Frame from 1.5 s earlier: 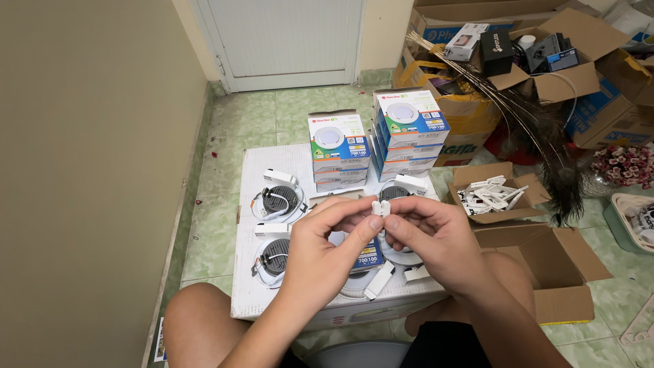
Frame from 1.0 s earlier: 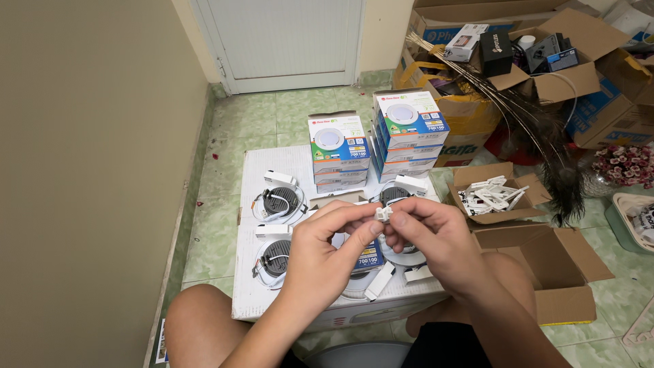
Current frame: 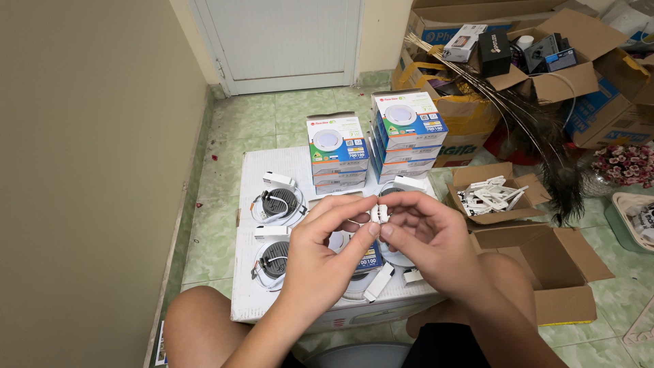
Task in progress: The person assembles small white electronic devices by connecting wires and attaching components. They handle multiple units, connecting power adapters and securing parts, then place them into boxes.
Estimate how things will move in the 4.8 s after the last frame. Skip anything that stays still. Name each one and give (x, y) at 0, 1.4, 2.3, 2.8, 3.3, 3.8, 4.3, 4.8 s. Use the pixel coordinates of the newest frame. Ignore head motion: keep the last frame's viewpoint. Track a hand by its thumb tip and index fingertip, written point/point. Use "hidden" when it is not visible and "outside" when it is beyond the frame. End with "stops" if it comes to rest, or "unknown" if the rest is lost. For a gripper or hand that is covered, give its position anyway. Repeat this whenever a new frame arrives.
small white wire connector: (379, 214) (376, 214) (376, 216) (381, 216) (377, 216) (380, 209) (374, 224) (399, 226)
white and blue downlight carton: (360, 251) (360, 251) (360, 251) (360, 251) (360, 251) (360, 251) (340, 236) (344, 228)
left hand: (375, 226)/(377, 200) (376, 227)/(372, 202) (383, 231)/(368, 203) (379, 228)/(373, 207) (374, 227)/(367, 207) (352, 220)/(347, 210) (328, 243)/(306, 230) (330, 247)/(319, 218)
right hand: (385, 230)/(380, 205) (377, 230)/(381, 201) (380, 232)/(384, 207) (379, 230)/(386, 207) (376, 229)/(382, 208) (379, 221)/(385, 201) (373, 233)/(378, 222) (398, 237)/(403, 225)

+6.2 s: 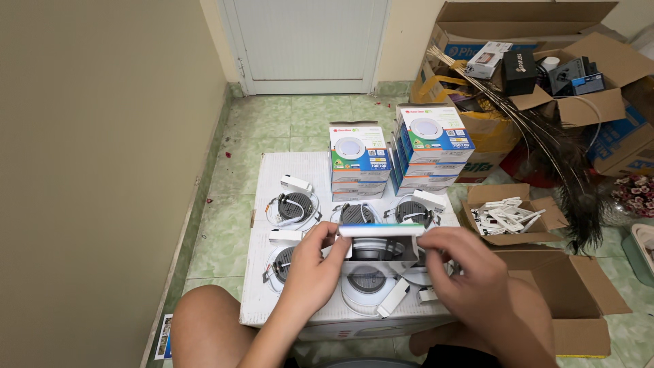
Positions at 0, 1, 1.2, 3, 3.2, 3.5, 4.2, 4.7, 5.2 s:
white and blue downlight carton: (378, 252) (376, 250) (376, 250) (287, 161) stops
round white LED downlight: (421, 263) (421, 263) (421, 263) (421, 263) (421, 263) (421, 263) (420, 255) (419, 252) (437, 248)
white LED driver with cable: hidden hidden hidden (395, 232) (395, 232) (395, 232) (404, 222) (378, 192) (345, 222)
left hand: (345, 238)/(347, 240) (356, 260)/(359, 242) (354, 261)/(358, 240) (272, 151)/(253, 147) (300, 206)/(297, 196) (379, 246)/(381, 240) (400, 229)/(388, 229) (375, 202)/(366, 201) (347, 229)/(335, 235)
right hand: (435, 247)/(422, 247) (406, 258)/(401, 250) (405, 260)/(400, 251) unknown

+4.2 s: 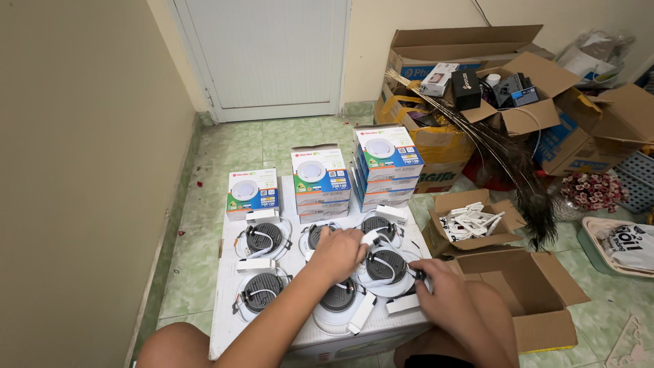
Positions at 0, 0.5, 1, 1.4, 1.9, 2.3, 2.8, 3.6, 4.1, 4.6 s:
round white LED downlight: (387, 269) (384, 266) (400, 261) (431, 240) (384, 264) (374, 243) (352, 223) (361, 208) (357, 200) (358, 199)
white LED driver with cable: (370, 238) (341, 212) (312, 244) (320, 249) (318, 257) (316, 264) (312, 277) stops
left hand: (366, 245)/(356, 246) (339, 222)/(331, 221) (315, 251)/(305, 257) (328, 258)/(315, 244) (348, 275)/(352, 244) (345, 256)/(333, 240) (313, 230)/(315, 229) (316, 222)/(313, 207) (312, 221)/(307, 197) (322, 223)/(316, 203)
right hand: (422, 284)/(411, 266) (403, 274)/(405, 269) (427, 273)/(425, 261) (461, 252)/(458, 239) (420, 259)/(409, 249) (415, 255)/(399, 265) (394, 225)/(387, 225) (397, 213)/(400, 191) (403, 209)/(395, 185) (403, 200)/(392, 186)

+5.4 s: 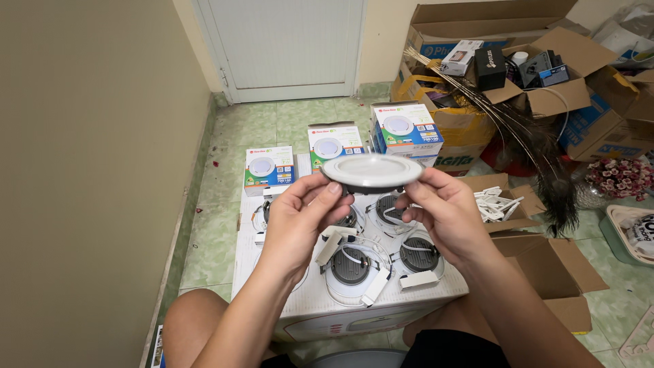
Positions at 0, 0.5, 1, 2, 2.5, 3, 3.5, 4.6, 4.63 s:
round white LED downlight: (372, 172) (378, 178) (392, 186) (382, 174) (366, 194) (392, 196) (391, 185) (365, 196) (365, 195)
left hand: (336, 188)/(337, 180) (338, 195)/(332, 173) (371, 193)/(379, 172) (329, 187)/(335, 169) (369, 207)/(367, 188) (373, 213)/(346, 172) (351, 209)/(340, 186) (343, 202)/(330, 200) (342, 202)/(329, 200)
right hand: (409, 183)/(401, 178) (413, 182)/(413, 163) (382, 197)/(384, 179) (418, 181)/(421, 160) (389, 197)/(390, 173) (440, 185)/(431, 170) (431, 187)/(421, 162) (392, 190)/(392, 203) (391, 190)/(392, 202)

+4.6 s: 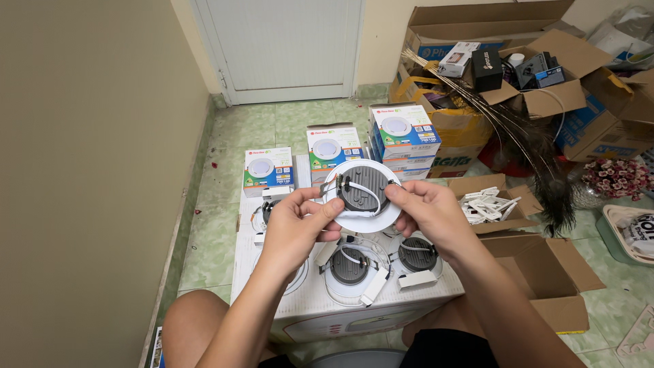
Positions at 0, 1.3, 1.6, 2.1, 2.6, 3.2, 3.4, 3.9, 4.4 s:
round white LED downlight: (363, 195) (365, 169) (365, 173) (366, 171) (362, 176) (378, 181) (386, 181) (385, 171) (377, 161)
left hand: (341, 201)/(328, 200) (320, 185)/(319, 152) (311, 181)/(321, 167) (312, 176)/(326, 175) (329, 184)/(315, 169) (385, 201)/(364, 192) (415, 211)/(405, 201) (371, 194)/(355, 184) (337, 181)/(338, 182)
right hand: (389, 190)/(390, 202) (404, 175)/(402, 152) (417, 167)/(401, 157) (419, 169)/(401, 167) (405, 185)/(402, 164) (381, 183)/(371, 189) (378, 189)/(374, 195) (404, 185)/(392, 183) (406, 182)/(405, 166)

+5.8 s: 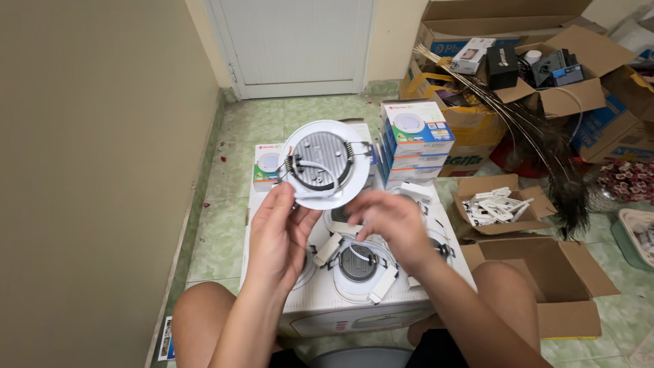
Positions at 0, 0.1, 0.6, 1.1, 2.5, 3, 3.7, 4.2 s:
round white LED downlight: (325, 164) (314, 169) (296, 188) (345, 216) hidden hidden hidden hidden
white LED driver with cable: (328, 249) (328, 249) (397, 221) (481, 186) (374, 225) (384, 224) (392, 219) (403, 221)
left hand: (285, 189)/(298, 186) (276, 193)/(288, 191) (266, 211)/(271, 209) (325, 222)/(329, 228) (357, 214)/(371, 192) (374, 217)/(376, 190) (380, 213)/(379, 185) (395, 222)/(386, 190)
right hand: (364, 213)/(353, 201) (332, 247)/(317, 233) (326, 250)/(323, 248) (490, 197)/(515, 171) (379, 248)/(385, 222) (384, 243)/(382, 217) (412, 226)/(384, 219) (382, 247)/(406, 215)

